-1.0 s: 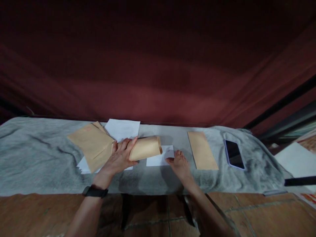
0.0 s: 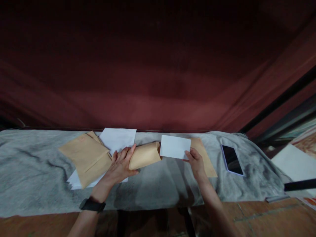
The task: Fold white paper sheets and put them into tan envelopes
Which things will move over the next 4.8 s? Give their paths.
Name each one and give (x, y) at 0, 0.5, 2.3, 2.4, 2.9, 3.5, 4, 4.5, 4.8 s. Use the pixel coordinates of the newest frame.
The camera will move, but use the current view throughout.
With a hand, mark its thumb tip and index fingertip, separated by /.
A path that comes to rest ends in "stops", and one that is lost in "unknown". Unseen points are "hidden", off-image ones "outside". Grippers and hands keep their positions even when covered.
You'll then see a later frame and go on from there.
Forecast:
tan envelope: (139, 157) (141, 157) (158, 161) (158, 161) (166, 147) (160, 150) (162, 153) (160, 156) (160, 156)
folded white paper: (175, 147) (175, 152) (177, 155) (177, 155) hidden hidden hidden hidden hidden
left hand: (135, 169)/(134, 145) (138, 168)/(138, 145) (152, 170)/(154, 148) (153, 171)/(155, 148) (153, 156)/(144, 146) (161, 165)/(160, 164) (158, 166)/(154, 162) (154, 172)/(152, 158) (150, 174)/(154, 162)
right hand: (186, 152)/(185, 151) (186, 153)/(185, 156) (174, 160)/(175, 154) (173, 161)/(173, 158) (179, 160)/(178, 155) (172, 163)/(171, 159) (171, 168)/(172, 166) (171, 171)/(170, 167) (166, 170)/(162, 160)

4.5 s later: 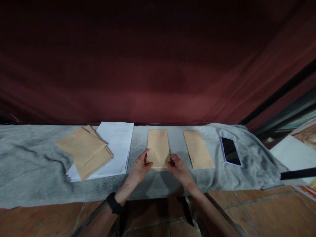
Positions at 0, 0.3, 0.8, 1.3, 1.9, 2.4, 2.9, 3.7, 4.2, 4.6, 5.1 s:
left hand: (152, 164)/(150, 151) (149, 166)/(152, 155) (162, 155)/(164, 147) (167, 145)/(168, 137) (163, 163)/(168, 153) (156, 169)/(162, 165) (152, 167)/(154, 157) (152, 162)/(147, 150) (161, 160)/(160, 153) (159, 166)/(153, 154) (154, 162)/(156, 155)
right hand: (169, 163)/(168, 160) (164, 162)/(160, 153) (159, 166)/(157, 157) (160, 167)/(157, 157) (170, 163)/(162, 163) (167, 169)/(162, 167) (154, 183)/(153, 168) (153, 176)/(156, 162) unknown

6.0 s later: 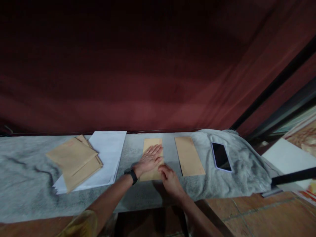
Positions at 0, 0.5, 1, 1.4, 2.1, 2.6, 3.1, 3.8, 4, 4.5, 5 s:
left hand: (162, 158)/(163, 149) (159, 194)/(163, 179) (164, 205)/(164, 183) (157, 197)/(160, 179) (151, 198)/(150, 180) (153, 180)/(155, 167) (160, 157)/(162, 148) (154, 187)/(159, 174) (156, 195)/(158, 177) (159, 204)/(161, 181) (162, 204)/(161, 181)
right hand: (162, 173)/(155, 172) (157, 170)/(152, 166) (153, 167)/(151, 158) (151, 149)/(157, 141) (152, 179)/(153, 165) (149, 193)/(148, 177) (149, 200)/(147, 182) (161, 182)/(155, 178) (158, 184)/(155, 173) (157, 172)/(156, 161) (156, 165)/(157, 155)

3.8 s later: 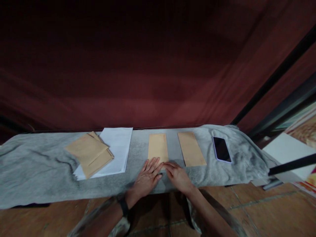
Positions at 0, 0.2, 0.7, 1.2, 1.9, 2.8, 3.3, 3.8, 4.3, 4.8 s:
tan envelope: (158, 150) (158, 151) (156, 151) (157, 151) (157, 152) (158, 151) (157, 150) (157, 151) (158, 147) (164, 141)
left hand: (160, 176)/(164, 164) (162, 182)/(164, 166) (165, 189)/(166, 170) (168, 189)/(166, 171) (167, 188)/(168, 170) (166, 185)/(169, 170) (155, 174)/(158, 175) (150, 162)/(149, 158) (155, 159)/(154, 158) (163, 161)/(160, 155)
right hand: (167, 171)/(160, 168) (163, 172)/(160, 164) (162, 163)/(161, 153) (161, 157)/(161, 148) (159, 150)/(160, 143) (153, 146)/(152, 139) (155, 168)/(149, 163) (167, 167)/(162, 159) (168, 158)/(169, 152) (173, 155)/(174, 156)

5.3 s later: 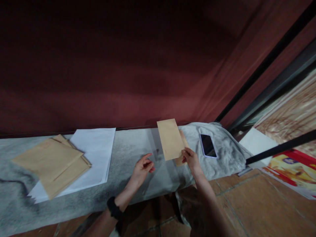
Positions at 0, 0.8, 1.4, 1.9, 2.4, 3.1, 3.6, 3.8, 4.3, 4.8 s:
tan envelope: (171, 139) (180, 147) stops
white paper sheet: (94, 155) (94, 155) (94, 155) (93, 155) (91, 155) (134, 157) (146, 156) (146, 157) (143, 156) (143, 156)
left hand: (155, 163)/(153, 155) (152, 164)/(151, 156) (147, 164)/(149, 157) (105, 165)/(100, 162) (101, 167)/(100, 164) (152, 173)/(156, 165) (142, 167)/(138, 155) (149, 169)/(146, 157) (149, 173)/(147, 161) (147, 175)/(143, 163)
right hand: (181, 150)/(182, 153) (194, 157)/(192, 155) (193, 156)/(193, 154) (169, 157)/(165, 152) (158, 161)/(153, 157) (149, 158)/(149, 158) (159, 155)/(157, 153) (159, 156)/(157, 154) (162, 159)/(161, 151) (161, 158)/(159, 153)

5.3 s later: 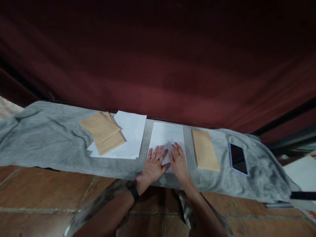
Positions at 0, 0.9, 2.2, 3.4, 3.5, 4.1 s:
left hand: (167, 164)/(167, 152) (168, 175)/(168, 157) (164, 160)/(164, 148) (163, 155)/(162, 144) (162, 154)/(159, 143) (159, 151)/(155, 141)

